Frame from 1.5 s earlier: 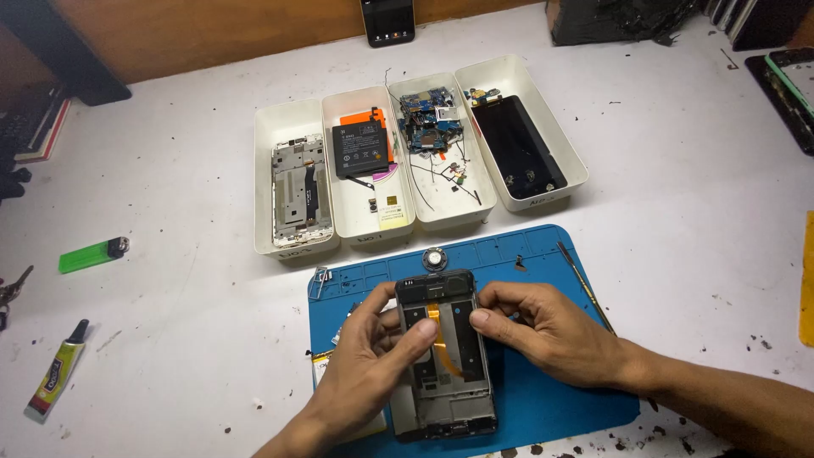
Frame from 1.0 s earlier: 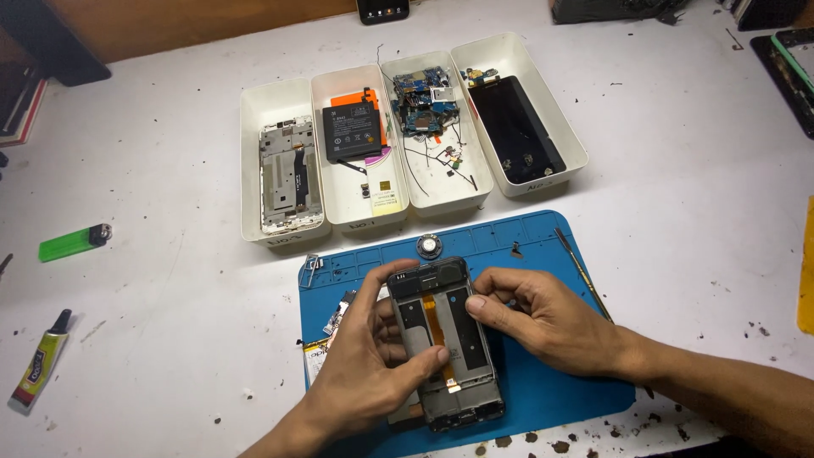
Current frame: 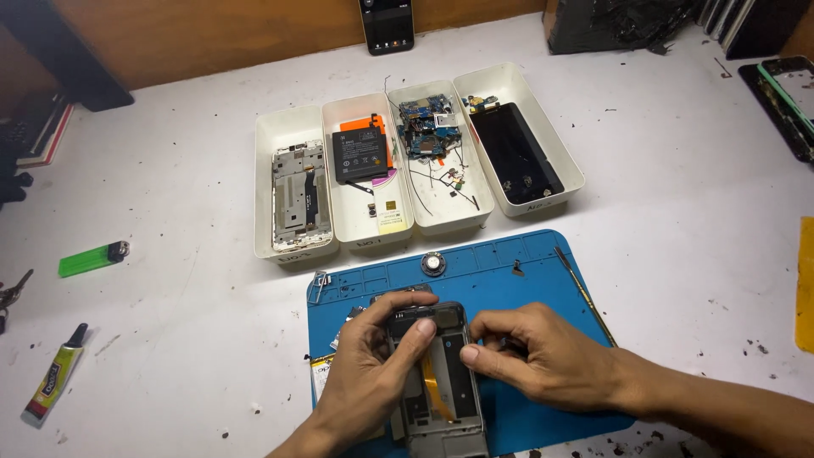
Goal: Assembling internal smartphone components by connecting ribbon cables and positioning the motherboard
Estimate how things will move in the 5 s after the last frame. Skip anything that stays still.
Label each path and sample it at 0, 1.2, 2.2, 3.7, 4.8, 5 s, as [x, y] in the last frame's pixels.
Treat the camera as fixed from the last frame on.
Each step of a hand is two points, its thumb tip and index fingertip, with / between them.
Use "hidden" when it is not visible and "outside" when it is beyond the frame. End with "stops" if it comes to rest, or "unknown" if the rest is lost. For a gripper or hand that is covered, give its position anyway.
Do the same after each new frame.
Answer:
phone midframe with orange ribbon cable: [439, 387] [447, 394] [453, 395] stops
left hand: [430, 323]/[441, 303] [443, 340]/[446, 318] [455, 345]/[456, 314] stops
right hand: [463, 355]/[479, 368] [506, 287]/[487, 276] [482, 318]/[479, 311] [480, 324]/[466, 313] [481, 333]/[470, 314] [486, 329]/[467, 313]

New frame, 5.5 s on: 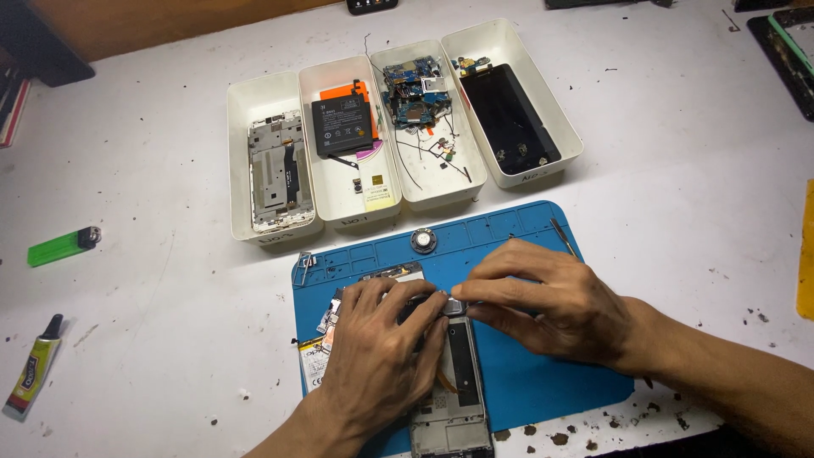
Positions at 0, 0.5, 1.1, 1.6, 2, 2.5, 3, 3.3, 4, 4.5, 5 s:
phone midframe with orange ribbon cable: [445, 378] [445, 377] [445, 378] [445, 378] [450, 378] [450, 282] [469, 270] [455, 268] [441, 278] [438, 279] [381, 260]
left hand: [446, 322]/[444, 295] [447, 322]/[443, 296] [447, 323]/[445, 295] [446, 326]/[444, 289] [458, 325]/[450, 302] [379, 284]/[351, 260] [400, 301]/[407, 276] [387, 291]/[395, 271] [369, 289]/[381, 272] [368, 293]/[379, 277] [310, 281]/[320, 259]
right hand: [471, 312]/[458, 291] [469, 310]/[466, 291] [474, 309]/[460, 296] [500, 273]/[487, 252] [485, 298]/[487, 285] [504, 297]/[501, 290] [504, 240]/[485, 231] [502, 253]/[489, 246] [511, 241]/[500, 254] [510, 238]/[503, 248] [515, 235]/[500, 224]

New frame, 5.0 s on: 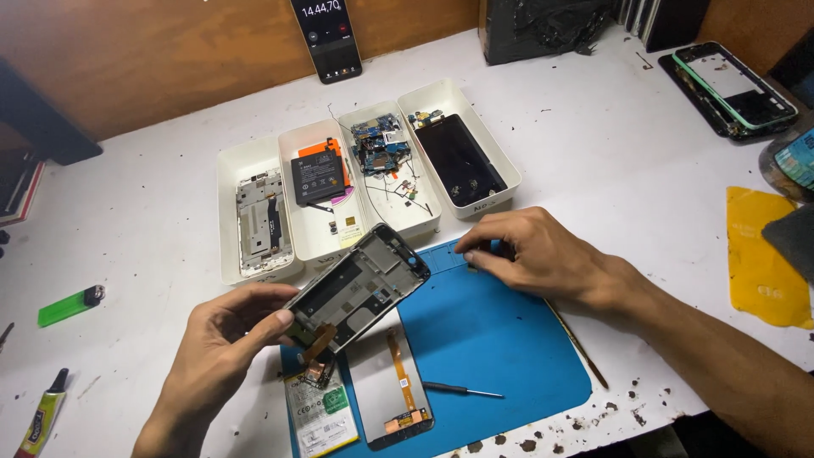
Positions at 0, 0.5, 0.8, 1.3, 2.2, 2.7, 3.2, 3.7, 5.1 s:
phone midframe with orange ribbon cable: [355, 293] [350, 298] [349, 295] [352, 298] [359, 295] [340, 269] [290, 251] [301, 254] [382, 373]
left hand: [291, 316]/[301, 296] [289, 325]/[299, 307] [285, 325]/[298, 306] [288, 327]/[301, 305] [298, 328]/[308, 311] [296, 328]/[291, 310] [277, 323]/[273, 284] [290, 327]/[282, 291] [345, 379]/[332, 291]
right hand: [470, 259]/[456, 251] [476, 252]/[460, 236] [524, 305]/[511, 284] [532, 305]/[535, 297] [464, 254]/[473, 246] [447, 283]/[457, 274] [399, 388]/[383, 292] [399, 392]/[382, 298] [415, 360]/[405, 348]

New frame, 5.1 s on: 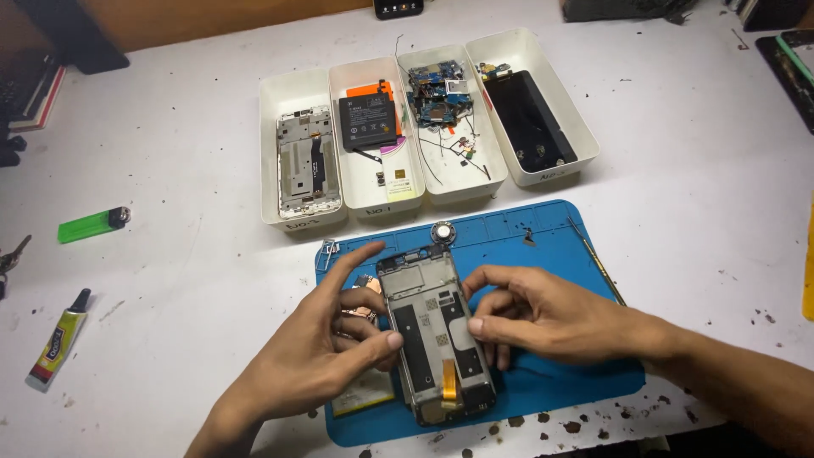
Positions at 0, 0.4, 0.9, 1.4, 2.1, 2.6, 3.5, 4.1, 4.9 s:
left hand: [399, 339]/[386, 245] [393, 326]/[392, 265] [390, 302]/[384, 246] [392, 301]/[388, 247] [394, 302]/[389, 260] [403, 308]/[389, 254] [398, 305]/[402, 251] [428, 320]/[423, 261] [379, 274]/[390, 269]
right hand: [473, 329]/[457, 315] [464, 335]/[450, 294] [457, 324]/[449, 285] [455, 320]/[456, 295] [491, 343]/[473, 327] [440, 303]/[433, 282] [437, 300]/[447, 296] [463, 335]/[437, 266] [470, 303]/[457, 247]

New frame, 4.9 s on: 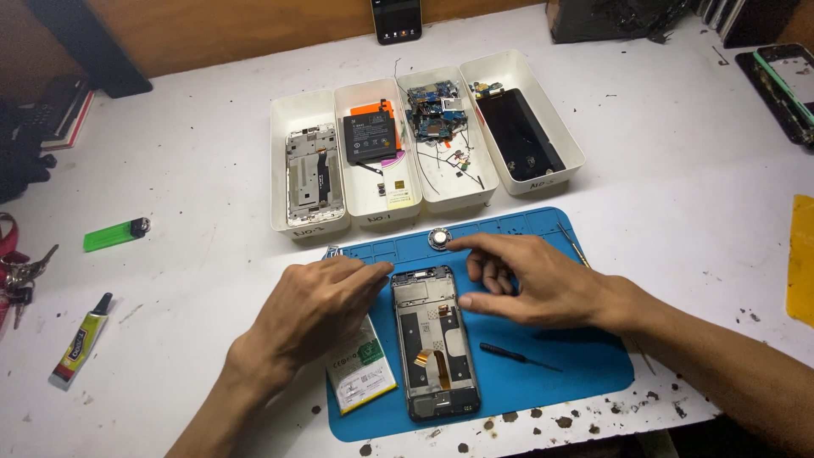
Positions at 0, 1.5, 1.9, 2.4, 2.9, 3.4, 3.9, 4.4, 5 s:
motherboard with copper shielding: hidden [341, 305] [340, 300] [341, 296] [342, 293] stops
left hand: [379, 274]/[390, 270] [334, 290]/[340, 275] [353, 318]/[354, 268] [352, 320]/[356, 267] [353, 313]/[360, 263] [354, 312]/[359, 261] [352, 312]/[358, 252] [358, 311]/[361, 262] [371, 399]/[366, 371]
right hand: [464, 300]/[452, 249] [467, 315]/[458, 309] [477, 321]/[461, 309] [473, 316]/[460, 307] [464, 332]/[440, 292] [464, 348]/[439, 325] [476, 385]/[472, 375] [473, 420]/[477, 404] [475, 420]/[466, 398]

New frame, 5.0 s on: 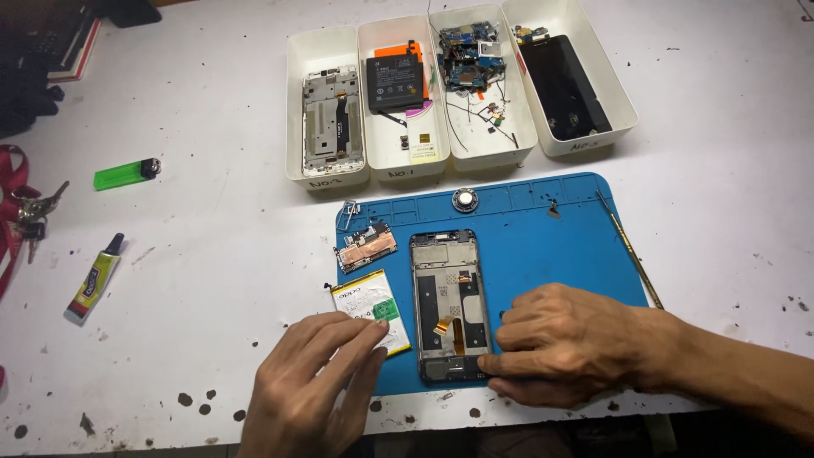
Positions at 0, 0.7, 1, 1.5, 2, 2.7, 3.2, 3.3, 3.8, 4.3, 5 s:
left hand: [386, 359]/[382, 330] [423, 407]/[418, 378] [421, 405]/[420, 373] [405, 393]/[403, 371] [405, 387]/[400, 358] [417, 398]/[417, 359] [430, 406]/[434, 363] [436, 409]/[435, 364] [451, 407]/[445, 367] [441, 394]/[449, 378] [447, 395]/[448, 379]
right hand: [493, 388]/[484, 365] [495, 382]/[486, 370] [496, 385]/[484, 369] [496, 385]/[486, 368] [498, 383]/[487, 368] [498, 382]/[477, 372] [498, 388]/[468, 366] [498, 385]/[467, 365] [501, 390]/[479, 376] [492, 389]/[468, 363] [492, 378]/[451, 307]

